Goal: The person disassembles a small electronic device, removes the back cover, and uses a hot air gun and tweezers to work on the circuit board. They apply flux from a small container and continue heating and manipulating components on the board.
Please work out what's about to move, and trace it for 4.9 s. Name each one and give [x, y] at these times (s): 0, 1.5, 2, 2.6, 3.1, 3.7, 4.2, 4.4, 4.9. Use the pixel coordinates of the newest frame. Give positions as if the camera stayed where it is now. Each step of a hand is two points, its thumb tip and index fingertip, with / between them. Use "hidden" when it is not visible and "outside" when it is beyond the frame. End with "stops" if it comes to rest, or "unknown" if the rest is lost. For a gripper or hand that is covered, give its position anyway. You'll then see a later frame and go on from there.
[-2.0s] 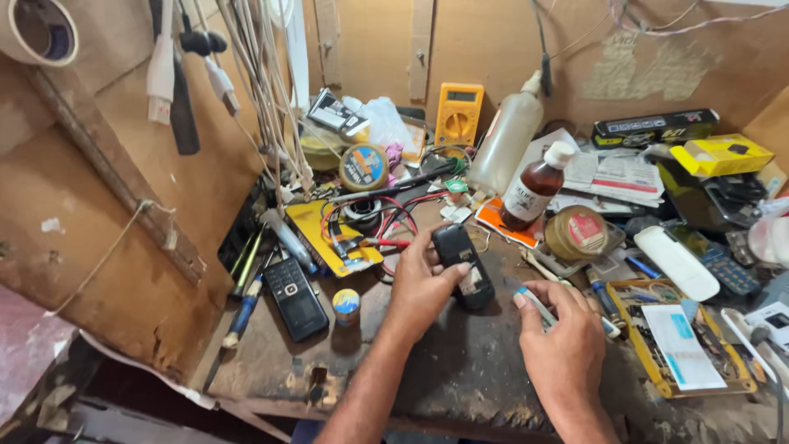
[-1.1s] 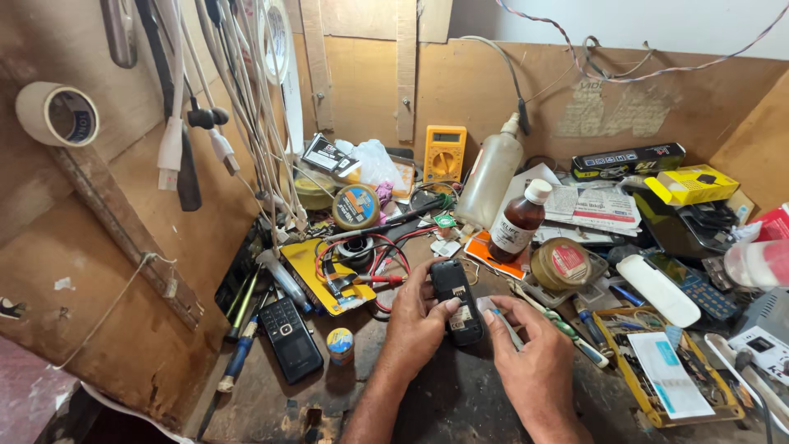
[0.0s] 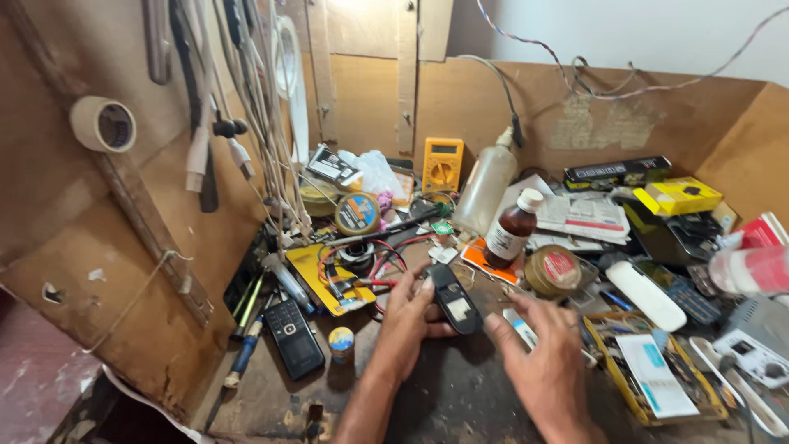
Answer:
black phone back housing: [452, 298] [438, 284] [439, 285] [437, 283] [460, 306] [452, 284] [451, 291] stops
left hand: [427, 282]/[432, 263] [438, 282]/[427, 250] [440, 285]/[428, 250] [442, 293]/[423, 250] [460, 302]/[465, 295] [455, 286]/[444, 263] [456, 303]/[441, 259] [460, 301]/[439, 252] [461, 302]/[442, 252]
right hand: [490, 321]/[514, 293] [457, 321]/[455, 303] [458, 316]/[456, 299] [455, 313]/[455, 296] [474, 289]/[471, 274] [467, 316]/[472, 306] [471, 315]/[469, 302] [472, 314]/[470, 300] [474, 320]/[472, 304]

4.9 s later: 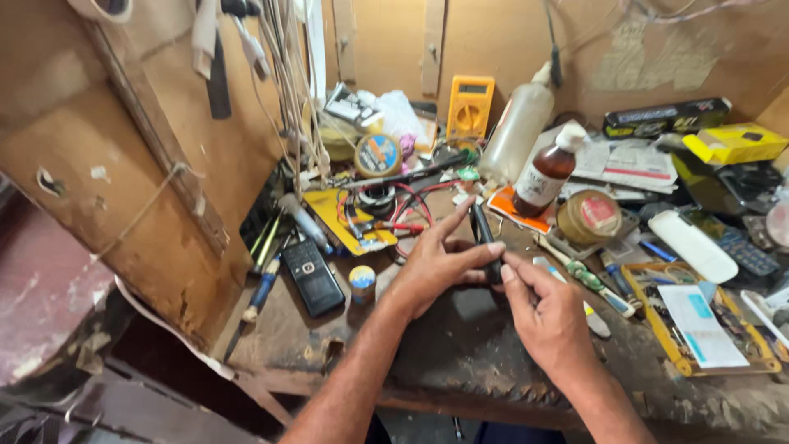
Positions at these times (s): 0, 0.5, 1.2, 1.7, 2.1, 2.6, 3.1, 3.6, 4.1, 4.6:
black phone back housing: [486, 241] [488, 241] [483, 240] [482, 245] [482, 245] [482, 243] [482, 243] [471, 246] [468, 242] [466, 224]
blue-green phone circuit board: hidden hidden hidden hidden hidden [488, 243] [494, 243] [504, 247] [523, 255] [523, 256]
small metal shield cover: hidden hidden hidden hidden hidden hidden [489, 227] [500, 228] [519, 238] [517, 240]
left hand: [495, 250]/[472, 197] [499, 270]/[477, 198] [494, 269]/[474, 196] [488, 270]/[470, 205] [487, 269]/[467, 204] [491, 270]/[466, 200] [494, 274]/[467, 198] [476, 267]/[460, 200] [460, 248]/[454, 208] [465, 212]/[449, 177]
right hand: [507, 272]/[505, 256] [508, 286]/[531, 227] [498, 275]/[500, 248] [497, 279]/[497, 250] [506, 273]/[502, 250] [508, 273]/[504, 248] [515, 271]/[507, 248] [519, 267]/[518, 242] [547, 267]/[545, 247] [550, 265]/[547, 249]

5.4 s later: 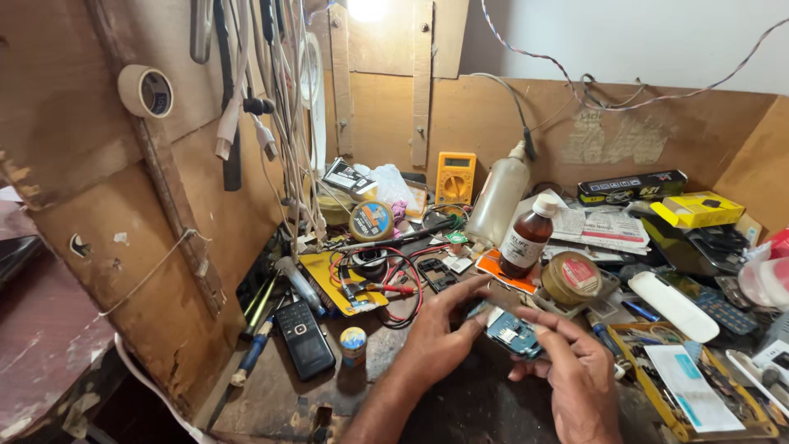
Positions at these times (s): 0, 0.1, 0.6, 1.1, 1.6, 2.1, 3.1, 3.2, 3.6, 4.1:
blue-green phone circuit board: [509, 331] [509, 330] [480, 315] [469, 298] [466, 296] [465, 306] [462, 305] [462, 305] [457, 303] [438, 316]
flat metal pry tool with blue and yellow label: [568, 369] [568, 369] [568, 369] [568, 369] [568, 369] [538, 336] [490, 326] [490, 326] [484, 329] [494, 322]
small metal shield cover: [497, 321] [486, 326] [477, 317] [468, 309] [464, 309] [466, 318] [463, 317] [463, 317] hidden hidden
left hand: [485, 318]/[480, 272] [488, 329]/[487, 285] [485, 324]/[489, 294] [450, 278]/[472, 280] [455, 288]/[468, 277] [456, 304]/[451, 269] [456, 308]/[451, 263] [454, 305]/[452, 262] [475, 299]/[455, 269] [445, 285]/[461, 272]
right hand: [543, 327]/[522, 310] [550, 321]/[530, 306] [537, 326]/[540, 299] [538, 329]/[526, 319] [555, 329]/[555, 319] [536, 338]/[559, 335] [486, 319]/[484, 311] [488, 322]/[483, 310] [482, 325]/[476, 308] [482, 319]/[485, 326]

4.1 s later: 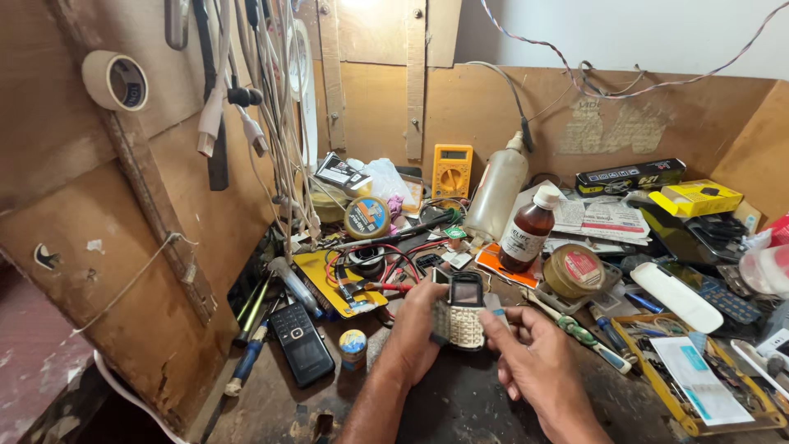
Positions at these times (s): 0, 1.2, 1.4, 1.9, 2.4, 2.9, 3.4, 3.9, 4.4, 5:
blue-green phone circuit board: [440, 314] [435, 288] [442, 291] [448, 294] [474, 292] [468, 292] [463, 286] [459, 284] [474, 299] [479, 311]
phone front housing with white keypad: [466, 311] [452, 271] [452, 268] [434, 261] stops
flat metal pry tool with blue and yellow label: [501, 321] [491, 271] [485, 259] [502, 275] [535, 309] [516, 313] [503, 308] [486, 310] [534, 300] [518, 297]
small metal shield cover: hidden hidden [447, 305] [456, 306] [485, 305] hidden hidden hidden [486, 313] [488, 324]
left hand: [446, 283]/[462, 268] [430, 273]/[433, 247] [439, 277]/[428, 253] [445, 280]/[427, 261] [456, 280]/[471, 270] [469, 295]/[471, 275] [468, 296]/[471, 273] [467, 291]/[468, 273] [462, 288]/[475, 269] [468, 295]/[480, 284]
right hand: [486, 318]/[489, 324] [464, 279]/[480, 271] [468, 269]/[480, 262] [478, 277]/[490, 277] [505, 312]/[501, 313] [491, 311]/[498, 306] [476, 308]/[496, 312] [480, 316]/[495, 315] [507, 296]/[498, 301] [499, 298]/[493, 310]

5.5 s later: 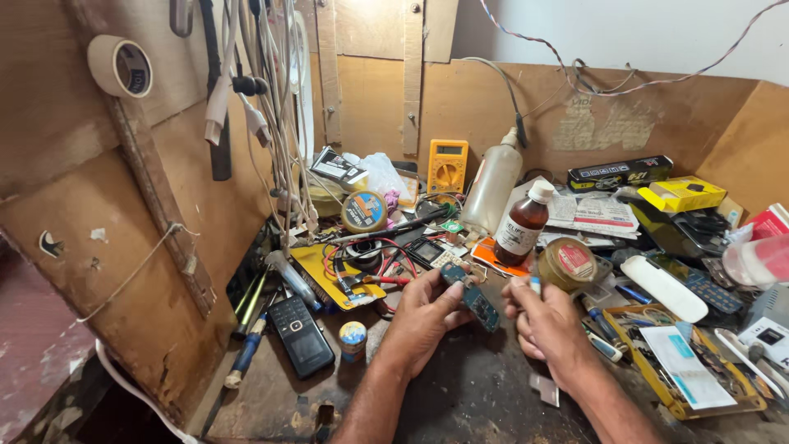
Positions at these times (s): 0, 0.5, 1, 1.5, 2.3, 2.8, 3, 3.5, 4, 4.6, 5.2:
blue-green phone circuit board: [471, 297] [467, 297] [474, 310] [482, 316] [483, 313] [483, 309] [485, 309] [480, 309] [483, 314] stops
flat metal pry tool with blue and yellow label: [535, 287] [560, 356] [527, 236] [442, 238] [451, 245] stops
green and white toothbrush: [592, 338] [592, 338] [592, 338] [571, 318] [548, 296] [562, 296] [548, 294] hidden hidden hidden hidden
left hand: [460, 284]/[470, 273] [456, 297]/[450, 261] [465, 308]/[462, 270] [474, 311]/[465, 277] [490, 324]/[472, 290] [485, 323]/[470, 294] [481, 322]/[473, 295] [475, 326]/[474, 305] stops
right hand: [519, 284]/[508, 303] [527, 387]/[552, 374] [497, 254]/[506, 252] [432, 256]/[441, 233] [547, 299]/[557, 289] [547, 293]/[545, 291] [542, 310]/[535, 289] [517, 341]/[493, 298] [518, 338]/[494, 304] [513, 334]/[490, 297] [531, 325]/[519, 303]

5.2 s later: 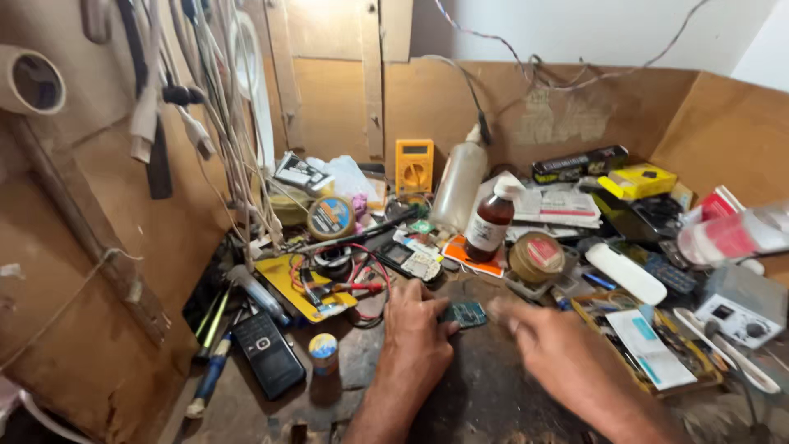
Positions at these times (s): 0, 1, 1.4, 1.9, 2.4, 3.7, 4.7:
left hand: [448, 328]/[447, 310] [450, 330]/[440, 269] stops
right hand: [502, 323]/[490, 302] [492, 349]/[473, 313] [506, 324]/[492, 300] [511, 331]/[499, 307] [485, 333]/[471, 298] [480, 332]/[466, 303] [484, 337]/[466, 304]

